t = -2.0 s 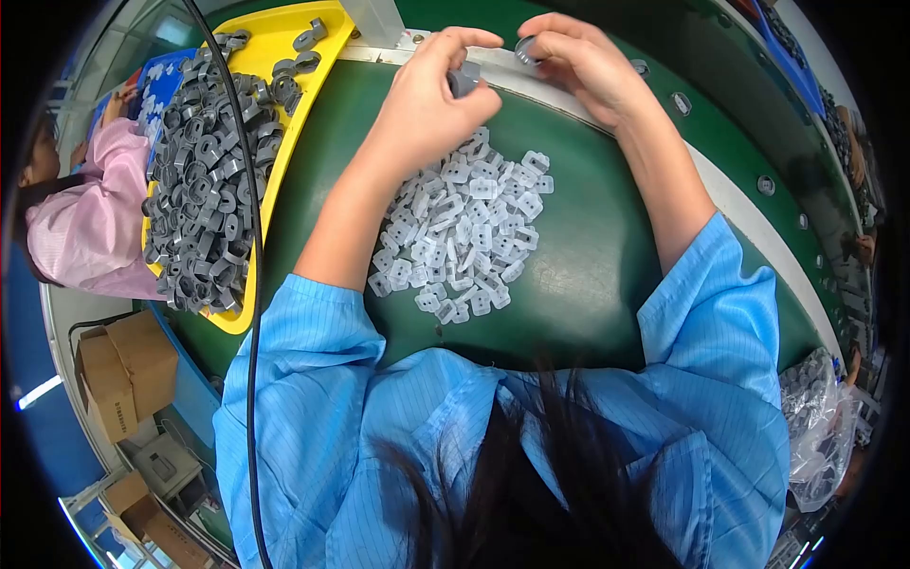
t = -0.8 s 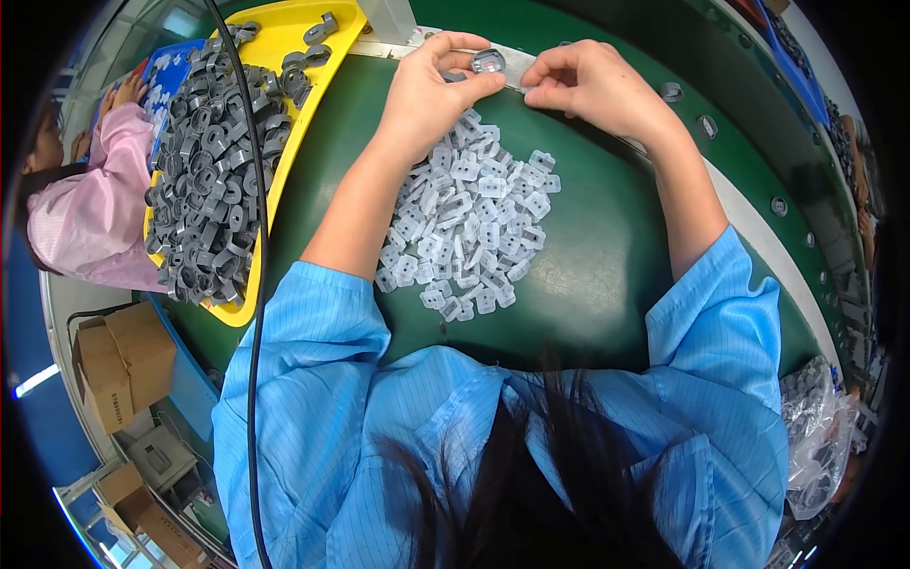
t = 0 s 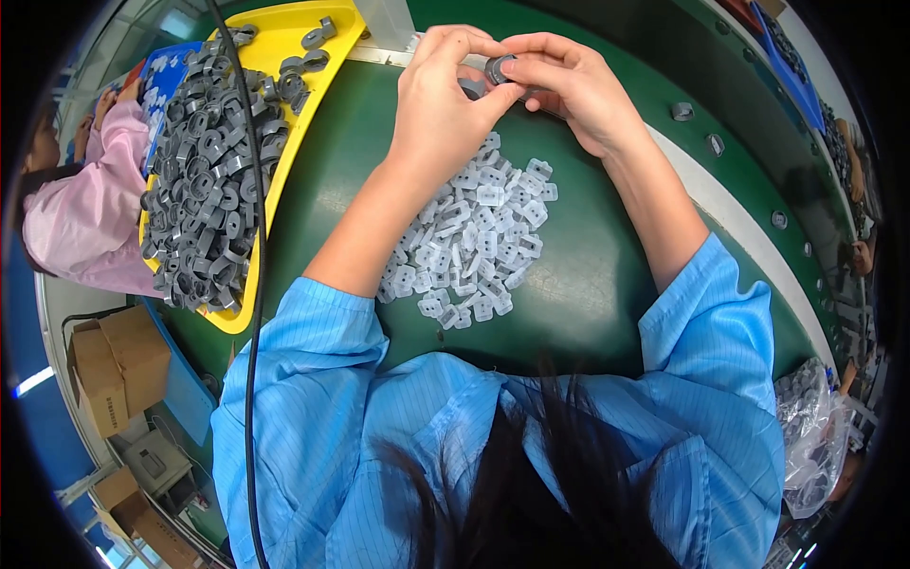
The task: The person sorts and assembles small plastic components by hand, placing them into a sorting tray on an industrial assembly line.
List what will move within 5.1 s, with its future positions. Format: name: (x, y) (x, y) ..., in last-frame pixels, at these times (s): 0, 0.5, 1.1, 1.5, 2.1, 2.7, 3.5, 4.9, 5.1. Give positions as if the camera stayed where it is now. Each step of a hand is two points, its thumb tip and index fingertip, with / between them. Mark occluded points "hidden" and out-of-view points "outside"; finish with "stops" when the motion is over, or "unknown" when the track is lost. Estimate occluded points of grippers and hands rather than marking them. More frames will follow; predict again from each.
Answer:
gray plastic housing: (499, 70) (513, 87) (574, 51) (686, 109) stops
gray plastic housing: (471, 88) (474, 102) (469, 82) (467, 71) (498, 70) (507, 75) (535, 85) (637, 66) (637, 66)
gray plastic housing: hidden hidden hidden hidden hidden hidden hidden (309, 4) (382, 19)
translucent white plastic insert: hidden (538, 171) (538, 171) (537, 171) (500, 69) (506, 76) hidden hidden hidden
left hand: (517, 87)/(499, 55) (513, 106)/(521, 69) (450, 78)/(458, 64) (477, 74)/(475, 72) (509, 88)/(494, 22) (512, 96)/(524, 31) (529, 100)/(559, 49) (327, 7)/outside (375, 19)/(386, 2)
right hand: (507, 62)/(504, 59) (517, 100)/(515, 85) (577, 51)/(580, 38) (555, 173)/(545, 156) (509, 61)/(509, 64) (511, 72)/(512, 61) (542, 75)/(520, 57) (486, 130)/(484, 124) (532, 88)/(523, 84)

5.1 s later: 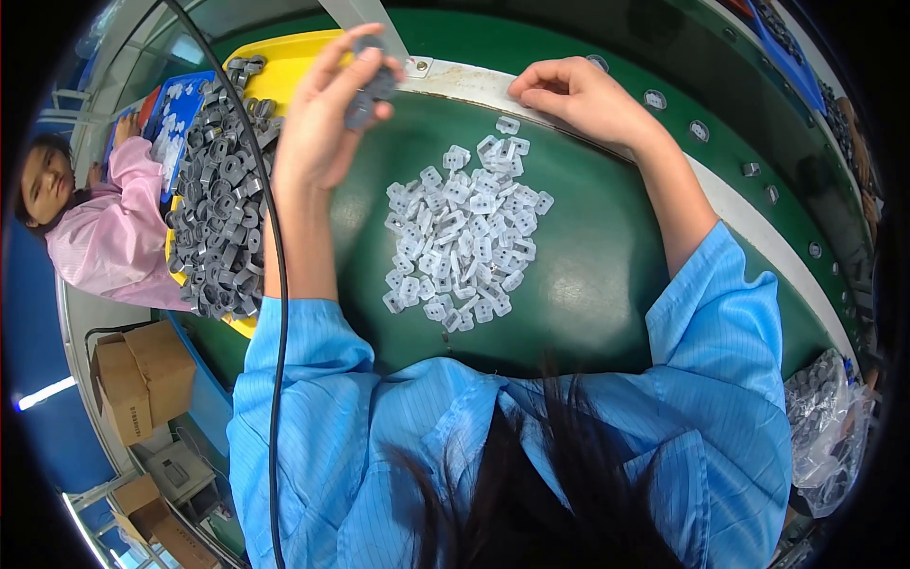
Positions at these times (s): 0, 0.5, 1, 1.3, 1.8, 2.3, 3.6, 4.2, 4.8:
gray plastic housing: (370, 51) (460, 85) (474, 84) (475, 84) (478, 85) (489, 109) (656, 99) stops
gray plastic housing: (361, 110) (450, 117) (468, 125) (453, 102) (453, 103) (459, 122) (465, 83) (476, 75) (498, 96)
gray plastic housing: hidden hidden hidden hidden hidden hidden (445, 105) (456, 95) (472, 98)
translucent white plastic insert: (508, 125) (496, 102) (484, 77) (480, 81) (486, 94) (492, 108) hidden hidden hidden
translucent white plastic insert: hidden hidden hidden hidden hidden hidden (521, 117) (487, 71) (503, 94)
left hand: (363, 52)/(374, 33) (458, 81)/(467, 68) (475, 79)/(479, 60) (494, 100)/(482, 64) (494, 98)/(486, 69) (495, 123)/(501, 87) (457, 85)/(462, 67) (464, 87)/(471, 66) (482, 101)/(492, 80)
right hand: (519, 99)/(512, 96) (519, 119)/(515, 107) (494, 76)/(487, 74) (491, 80)/(495, 78) (487, 83)/(489, 72) (502, 109)/(499, 104) (539, 118)/(530, 103) (496, 76)/(501, 74) (506, 91)/(502, 84)

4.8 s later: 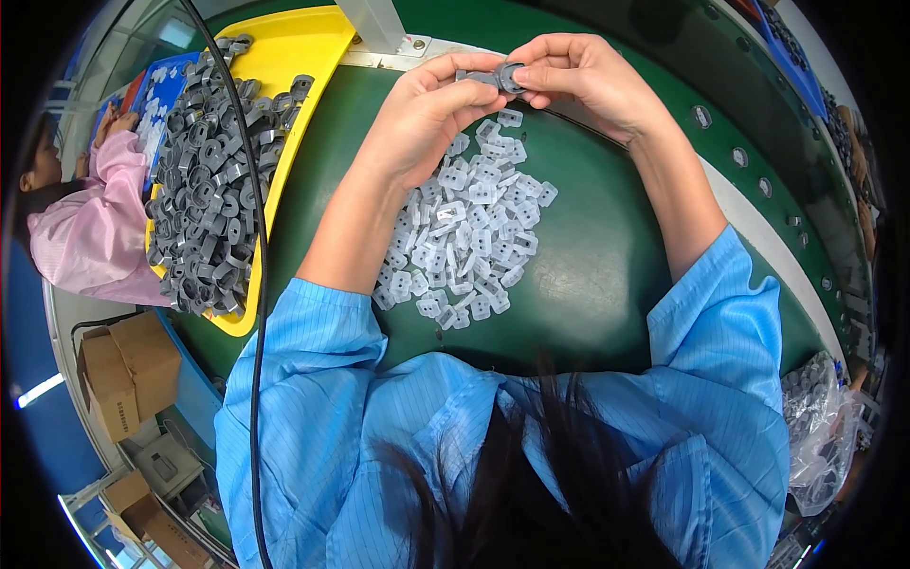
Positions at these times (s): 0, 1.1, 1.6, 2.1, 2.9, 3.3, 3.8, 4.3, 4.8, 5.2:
gray plastic housing: (510, 78) (500, 77) hidden hidden (703, 114) stops
gray plastic housing: (479, 80) (460, 96) (447, 65) (473, 62) (494, 69) (502, 93) (491, 75) (570, 46) (625, 64) (625, 64)
gray plastic housing: hidden hidden (424, 94) (441, 86) hidden hidden hidden (419, 73) (450, 70) (478, 68)
translucent white plastic insert: (509, 118) (509, 118) (509, 118) (525, 95) (513, 93) (506, 91) hidden hidden hidden hidden
translucent white plastic insert: hidden hidden hidden hidden (488, 125) (488, 125) (488, 125) (488, 125) (492, 116) (493, 94)
left hand: (491, 83)/(501, 61) (470, 55)/(486, 44) (450, 49)/(462, 41) (453, 48)/(474, 39) (477, 57)/(496, 56) (493, 67)/(501, 71) (478, 52)/(497, 60) (452, 75)/(454, 52) (440, 46)/(472, 48) (469, 54)/(497, 50)
right hand: (516, 74)/(511, 67) (511, 83)/(509, 62) (551, 68)/(556, 53) (519, 89)/(523, 81) (506, 63)/(508, 54) (513, 85)/(508, 74) (506, 80)/(505, 56) (569, 40)/(578, 21) (494, 113)/(517, 115) (494, 55)/(504, 59)

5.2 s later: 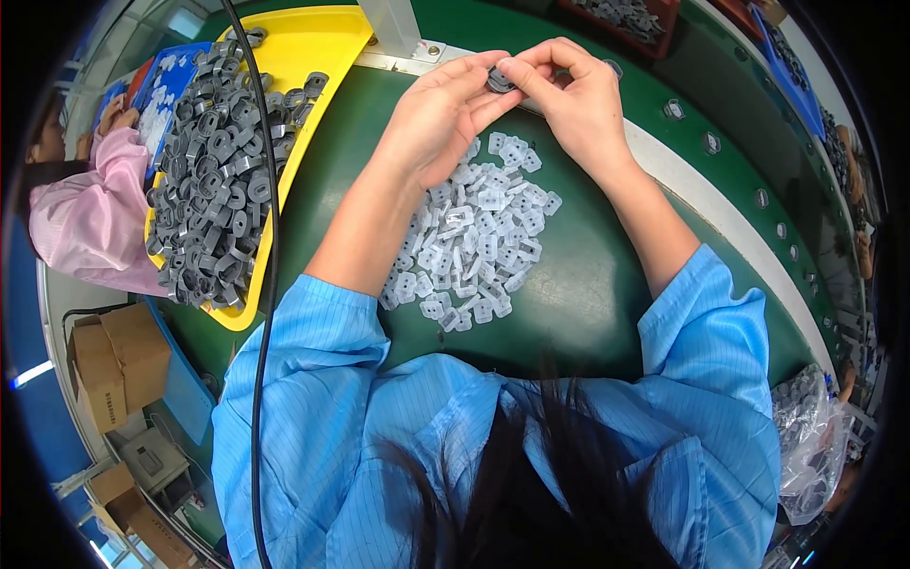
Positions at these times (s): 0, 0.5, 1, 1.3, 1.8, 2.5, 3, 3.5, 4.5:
gray plastic housing: (500, 78) (503, 77) (533, 109) (512, 99) (535, 66) (645, 66) stops
gray plastic housing: hidden (314, 84) (314, 84) (314, 84) (314, 84) (316, 66) (443, 40) (447, 59) (492, 68)
translucent white plastic insert: (502, 103) (505, 75) (520, 105) (508, 98) hidden hidden hidden hidden hidden
translucent white plastic insert: hidden hidden hidden hidden hidden hidden (492, 116) (484, 124) (499, 62)
left hand: (481, 63)/(508, 60) (489, 69)/(506, 58) (511, 85)/(529, 84) (502, 79)/(507, 62) (444, 68)/(450, 45) (326, 75)/(312, 63) (434, 40)/(450, 33) (444, 51)/(462, 49) (488, 91)/(494, 53)
right hand: (505, 66)/(514, 70) (509, 69)/(515, 68) (524, 107)/(526, 104) (523, 102)/(528, 91) (548, 74)/(552, 52) (552, 161)/(527, 130) (517, 103)/(512, 94) (498, 119)/(506, 116) (511, 71)/(520, 64)

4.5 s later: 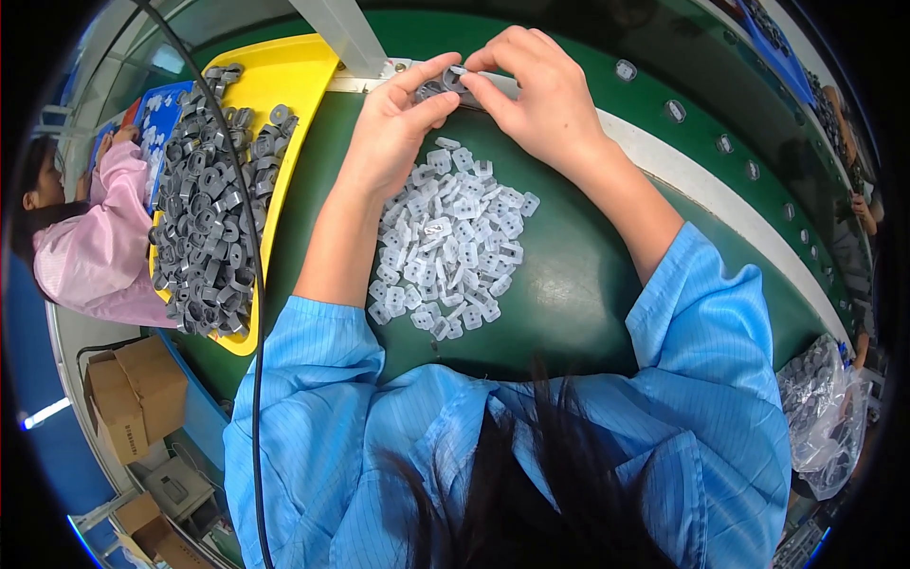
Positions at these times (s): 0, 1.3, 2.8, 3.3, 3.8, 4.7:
gray plastic housing: (451, 80) (471, 94) (667, 109) stops
gray plastic housing: (428, 92) (420, 110) (428, 58) (412, 71) (446, 84) (441, 94)
translucent white plastic insert: (459, 71) (470, 95) hidden hidden hidden hidden
translucent white plastic insert: hidden hidden (459, 124) (457, 116) (449, 72) (444, 93)
left hand: (454, 101)/(458, 62) (481, 120)/(480, 79) (408, 46)/(431, 38) (388, 61)/(414, 51) (417, 70)/(444, 61) (456, 101)/(432, 32)
right hand: (473, 79)/(481, 71) (477, 99)/(479, 86) (471, 116)/(465, 104) (461, 124)/(467, 109) (460, 66)/(463, 63) (449, 83)/(454, 82)

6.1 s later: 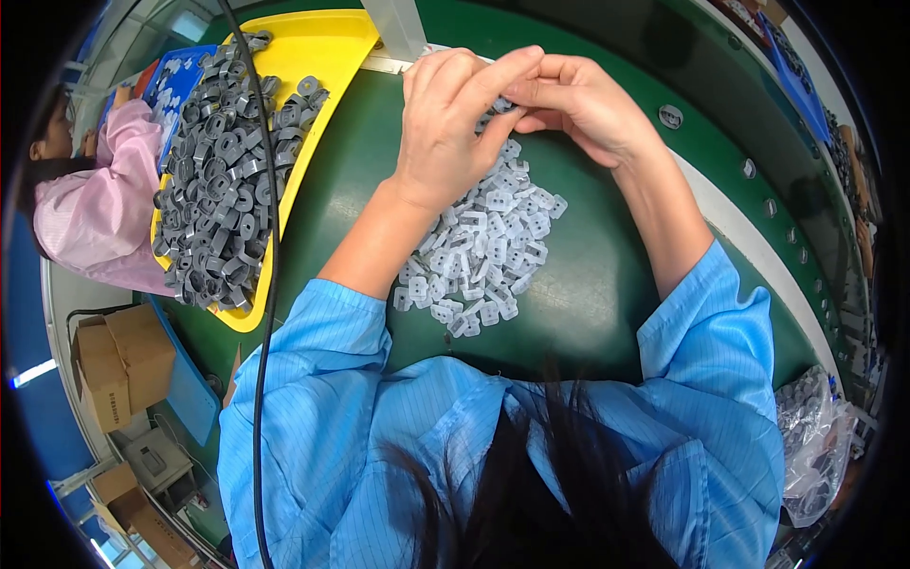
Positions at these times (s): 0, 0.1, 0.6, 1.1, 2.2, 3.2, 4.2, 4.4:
gray plastic housing: (502, 102) (506, 101) (518, 90) hidden (635, 71) stops
bunch of gray plastic housings: hidden hidden hidden hidden hidden (309, 36) (481, 83) (490, 71)
translucent white plastic insert: (506, 100) (508, 101) (525, 90) hidden hidden hidden hidden hidden
pile of white plastic inserts: (476, 245) (476, 245) (476, 245) (476, 245) (505, 206) (494, 212) stops
left hand: (510, 106)/(537, 52) (515, 114)/(539, 53) (529, 96)/(534, 29) (455, 90)/(448, 71) (543, 277)/(543, 158) (315, 48)/(308, 10) (469, 96)/(461, 82) (465, 86)/(461, 73)
right hand: (508, 85)/(505, 86) (517, 94)/(514, 94) (529, 87)/(500, 61) (537, 68)/(534, 56) unknown

